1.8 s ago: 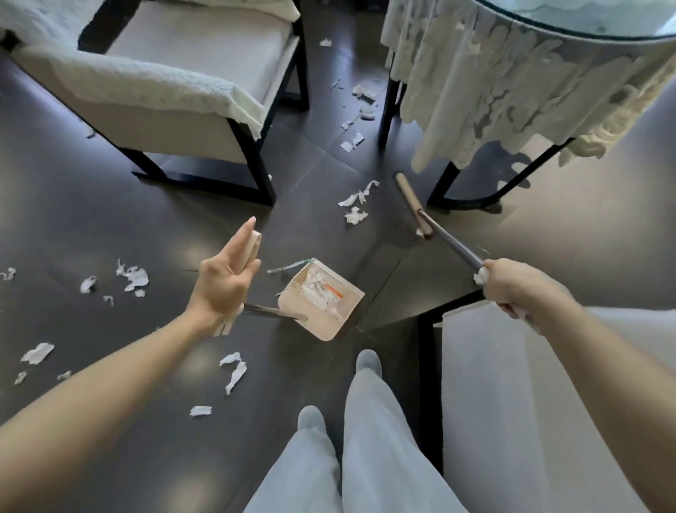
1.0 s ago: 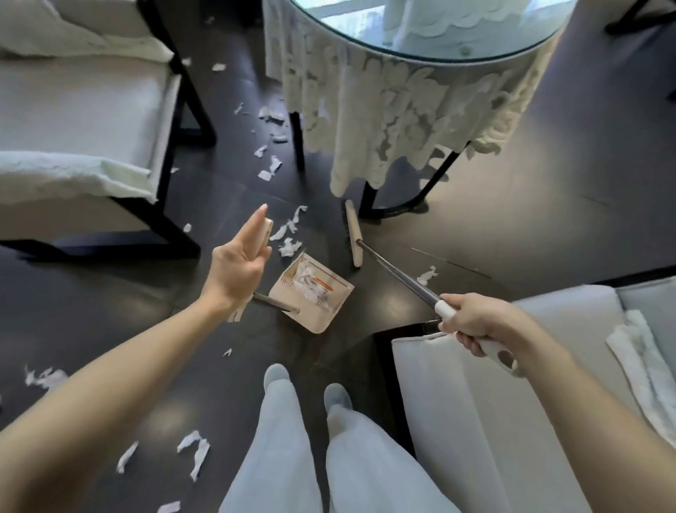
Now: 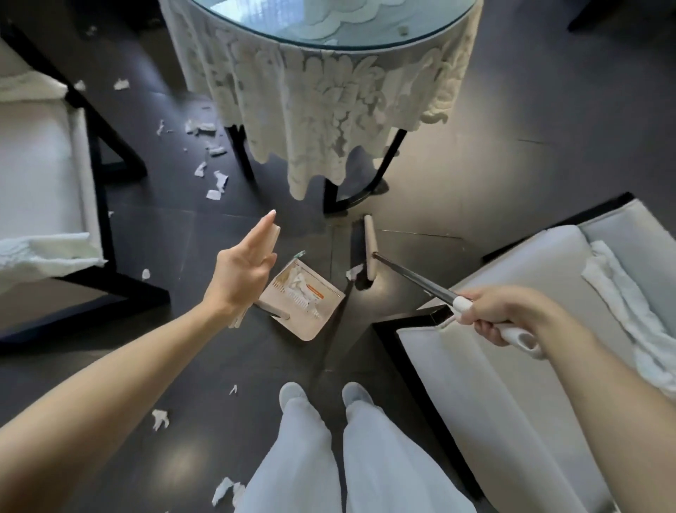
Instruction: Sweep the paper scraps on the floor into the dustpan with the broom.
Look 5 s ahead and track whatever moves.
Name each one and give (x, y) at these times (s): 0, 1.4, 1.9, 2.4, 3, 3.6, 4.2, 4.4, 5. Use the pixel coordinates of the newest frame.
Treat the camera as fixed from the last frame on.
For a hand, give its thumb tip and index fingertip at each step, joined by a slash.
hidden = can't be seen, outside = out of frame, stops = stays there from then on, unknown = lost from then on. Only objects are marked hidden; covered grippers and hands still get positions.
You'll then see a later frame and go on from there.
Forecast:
long-handled broom: (417, 279) (326, 265) (274, 279) (265, 216) (294, 260) (303, 303) (282, 339) (280, 328) (242, 277)
beige long-handled dustpan: (298, 301) (201, 271) (139, 329) (186, 330) (233, 357) (229, 383) (220, 388) (216, 387) (195, 360)
thin green and white wrapper: (299, 255) (299, 255) (299, 255) (299, 255) (262, 287) (269, 292) (276, 297) (265, 290) (231, 270)
crumpled white paper scrap: (354, 272) (280, 284) (280, 284) (280, 284) (280, 284) hidden hidden hidden hidden
twisted white paper strip: (256, 236) (256, 236) (256, 236) (256, 236) (246, 264) hidden hidden hidden hidden
left hand: (273, 253)/(270, 208) (163, 223)/(157, 173) (88, 296)/(66, 243) (92, 336)/(53, 293) (179, 331)/(138, 294) (156, 351)/(113, 315) (141, 347)/(100, 310) (139, 350)/(96, 315) (111, 335)/(56, 304)
right hand: (465, 323)/(448, 310) (361, 312)/(363, 286) (310, 312)/(315, 298) (318, 228)/(307, 219) (356, 262)/(321, 246) (378, 315)/(338, 288) (341, 349)/(313, 325) (341, 340)/(311, 313) (298, 287)/(276, 257)

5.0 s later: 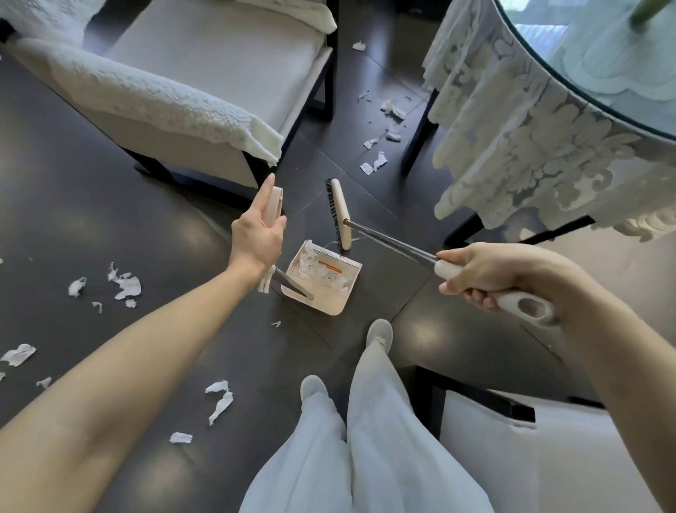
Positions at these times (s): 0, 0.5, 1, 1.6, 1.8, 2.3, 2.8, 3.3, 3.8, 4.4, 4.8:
long-handled broom: (399, 245) (350, 137) (325, 124) (348, 124) (342, 131) (366, 178) (337, 180) (366, 166) (412, 70) (420, 56) (401, 58)
beige long-handled dustpan: (318, 280) (312, 205) (308, 185) (298, 211) (296, 215) (287, 222) (287, 229) (295, 216) (338, 142) (355, 62) (356, 56)
thin green and white wrapper: (340, 242) (340, 242) (340, 242) (340, 242) (340, 242) (333, 243) (322, 222) (330, 203) (369, 129) (368, 53) (361, 44)
pair of white paper scraps: (374, 164) (374, 164) (374, 164) (374, 164) (374, 164) (374, 164) (374, 164) (374, 164) (374, 164) (374, 161) (360, 184)
left hand: (283, 218)/(272, 172) (261, 169)/(239, 129) (251, 158)/(229, 119) (252, 173)/(232, 132) (246, 182)/(228, 141) (255, 179)/(239, 137) (243, 176)/(226, 136) (254, 164)/(241, 122) (293, 88)/(278, 50) (323, 14)/outside (350, 6)/outside
right hand: (443, 287)/(434, 250) (379, 152)/(377, 151) (362, 126)/(354, 133) (391, 124)/(380, 126) (382, 141)/(383, 144) (417, 178)/(398, 170) (364, 210)/(370, 215) (409, 182)/(395, 167) (442, 95)/(433, 88) (444, 75)/(446, 79) (433, 73)/(424, 72)

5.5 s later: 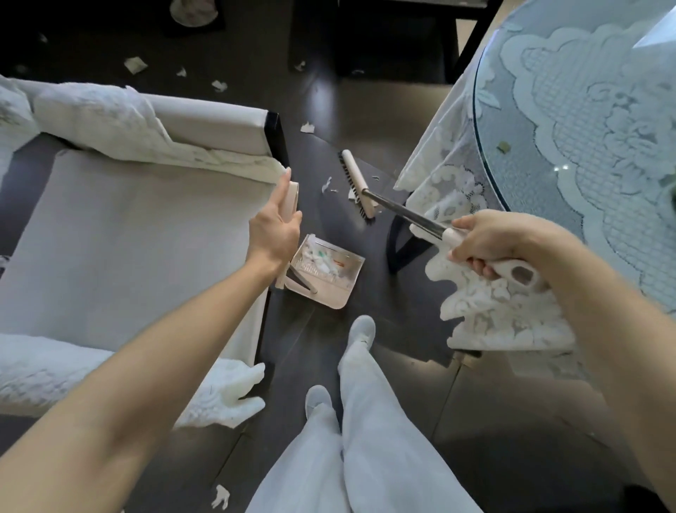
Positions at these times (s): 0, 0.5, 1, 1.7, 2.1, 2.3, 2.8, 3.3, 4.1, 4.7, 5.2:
long-handled broom: (412, 217) (387, 144) (363, 202) (388, 185) (383, 189) (369, 212) (358, 194) (310, 225) (336, 248) (386, 170) (420, 51)
beige long-handled dustpan: (321, 274) (314, 212) (294, 225) (297, 240) (307, 224) (312, 222) (302, 252) (285, 271) (287, 270) (312, 221) (351, 92)
thin green and white wrapper: (322, 261) (312, 208) (295, 219) (301, 230) (312, 216) (316, 213) (307, 240) (289, 257) (304, 230) (315, 210) (353, 94)
crumpled white paper wad: (355, 196) (362, 147) (323, 196) hidden hidden hidden hidden hidden hidden hidden hidden
left hand: (297, 213)/(285, 170) (272, 174)/(261, 128) (272, 176)/(260, 132) (275, 176)/(268, 132) (290, 167)/(286, 125) (296, 160)/(291, 119) (274, 198)/(259, 152) (256, 225)/(240, 181) (264, 214)/(252, 168) (286, 171)/(275, 127) (327, 53)/(326, 3)
right hand: (453, 257)/(446, 237) (412, 173)/(420, 175) (408, 225)/(397, 226) (433, 215)/(419, 204) (408, 227)/(407, 234) (399, 241)/(391, 240) (387, 223)/(379, 220) (328, 255)/(325, 250) (368, 289)/(362, 278) (432, 198)/(414, 189) (441, 83)/(445, 72)

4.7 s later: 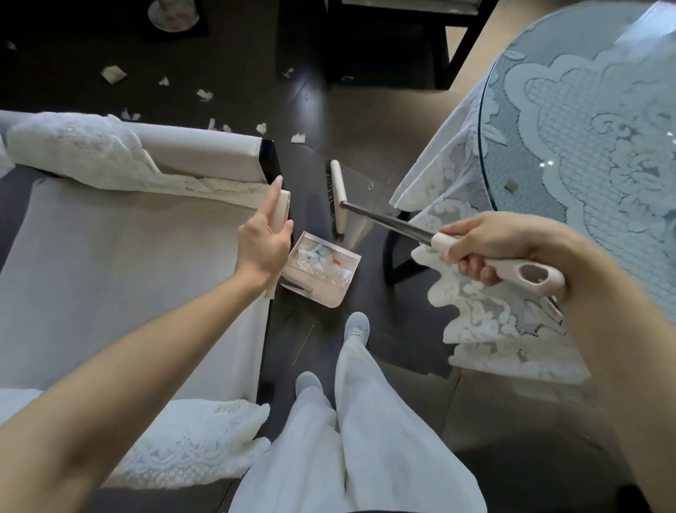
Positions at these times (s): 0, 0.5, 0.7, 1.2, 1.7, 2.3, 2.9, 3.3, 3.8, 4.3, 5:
long-handled broom: (396, 224) (423, 86) (416, 85) (377, 91) outside outside outside outside outside outside outside
beige long-handled dustpan: (318, 272) (352, 130) (348, 112) (328, 74) (313, 10) outside outside outside outside outside outside
thin green and white wrapper: (319, 255) (356, 114) (350, 99) (334, 47) outside outside outside outside outside outside outside
square white paper scrap: (298, 139) (298, 139) (298, 139) (298, 139) (298, 139) (298, 139) (298, 139) (298, 139) (298, 139) (226, 101) (187, 97)
left hand: (289, 220)/(276, 176) (326, 88)/(324, 38) (324, 60)/(325, 14) (326, 30)/outside outside outside outside outside outside outside outside
right hand: (447, 258)/(426, 242) (446, 119)/(450, 110) (446, 110)/(443, 118) (418, 112)/(408, 127) (420, 14)/(415, 17) outside outside outside outside outside outside

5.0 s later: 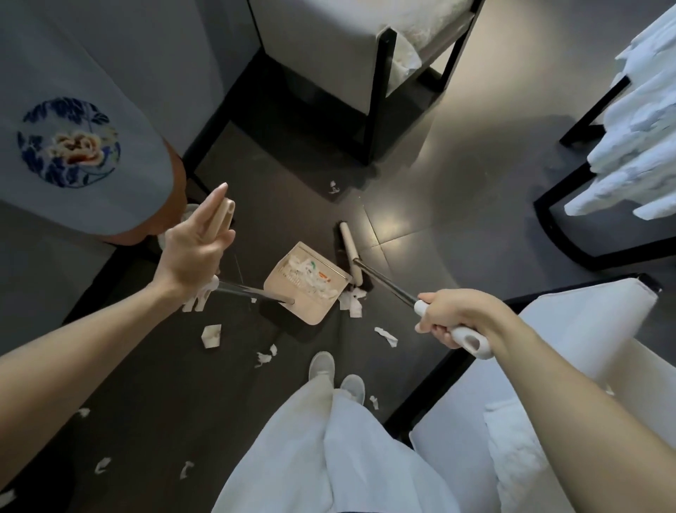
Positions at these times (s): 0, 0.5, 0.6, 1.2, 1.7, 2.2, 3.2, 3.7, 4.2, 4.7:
long-handled broom: (391, 286) (365, 178) (351, 160) (311, 251) (333, 363) (373, 457) outside (101, 503) outside outside
beige long-handled dustpan: (304, 285) (265, 235) (255, 217) (202, 277) (183, 418) (190, 447) outside outside outside outside
thin green and white wrapper: (311, 269) (270, 219) (259, 200) (206, 258) (190, 396) (196, 426) outside hidden hidden hidden
square white paper scrap: (358, 293) (326, 268) (326, 268) (326, 268) (303, 329) (253, 410) hidden hidden hidden hidden
large torn white paper scrap: (351, 304) (351, 304) (351, 304) (351, 304) (334, 324) (286, 400) outside outside outside hidden
narrow white paper strip: (386, 336) (386, 336) (386, 336) (386, 336) (386, 336) (386, 336) outside outside outside hidden
folded white paper piece: (211, 336) (211, 336) (211, 336) (211, 336) (211, 336) (211, 336) outside outside outside outside
left hand: (231, 232)/(222, 184) (190, 193)/(174, 146) (183, 177)/(164, 128) (117, 245)/(90, 193) (71, 375)/(32, 331) (72, 396)/(38, 349) outside outside outside outside
right hand: (425, 326)/(415, 297) (392, 210)/(392, 203) (371, 188)/(376, 186) (349, 282)/(335, 258) (382, 420)/(368, 372) outside outside outside outside outside

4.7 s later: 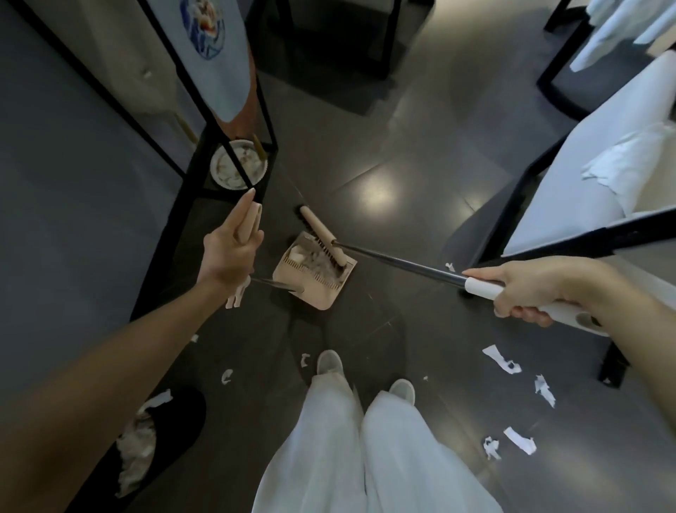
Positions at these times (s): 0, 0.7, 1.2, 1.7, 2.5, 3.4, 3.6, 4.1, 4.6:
long-handled broom: (412, 267) (581, 338) (520, 357) (513, 289) (485, 307) (375, 422) (361, 445) (366, 460) (207, 445)
beige long-handled dustpan: (312, 273) (456, 359) (464, 347) (413, 332) (392, 335) outside outside outside outside
folded white paper piece: (298, 255) (456, 344) (472, 331) (408, 314) (380, 320) outside outside outside outside
left hand: (259, 231)/(250, 187) (412, 304)/(419, 258) (446, 284)/(452, 238) (380, 273)/(372, 229) (352, 283)/(333, 240) outside outside outside outside
right hand: (505, 309)/(459, 271) (659, 415)/(615, 361) (592, 428)/(552, 377) (583, 351)/(541, 307) (587, 336)/(528, 295) (439, 406)/(393, 382) (421, 425)/(380, 404) (418, 442)/(390, 429) (247, 425)/(234, 415)

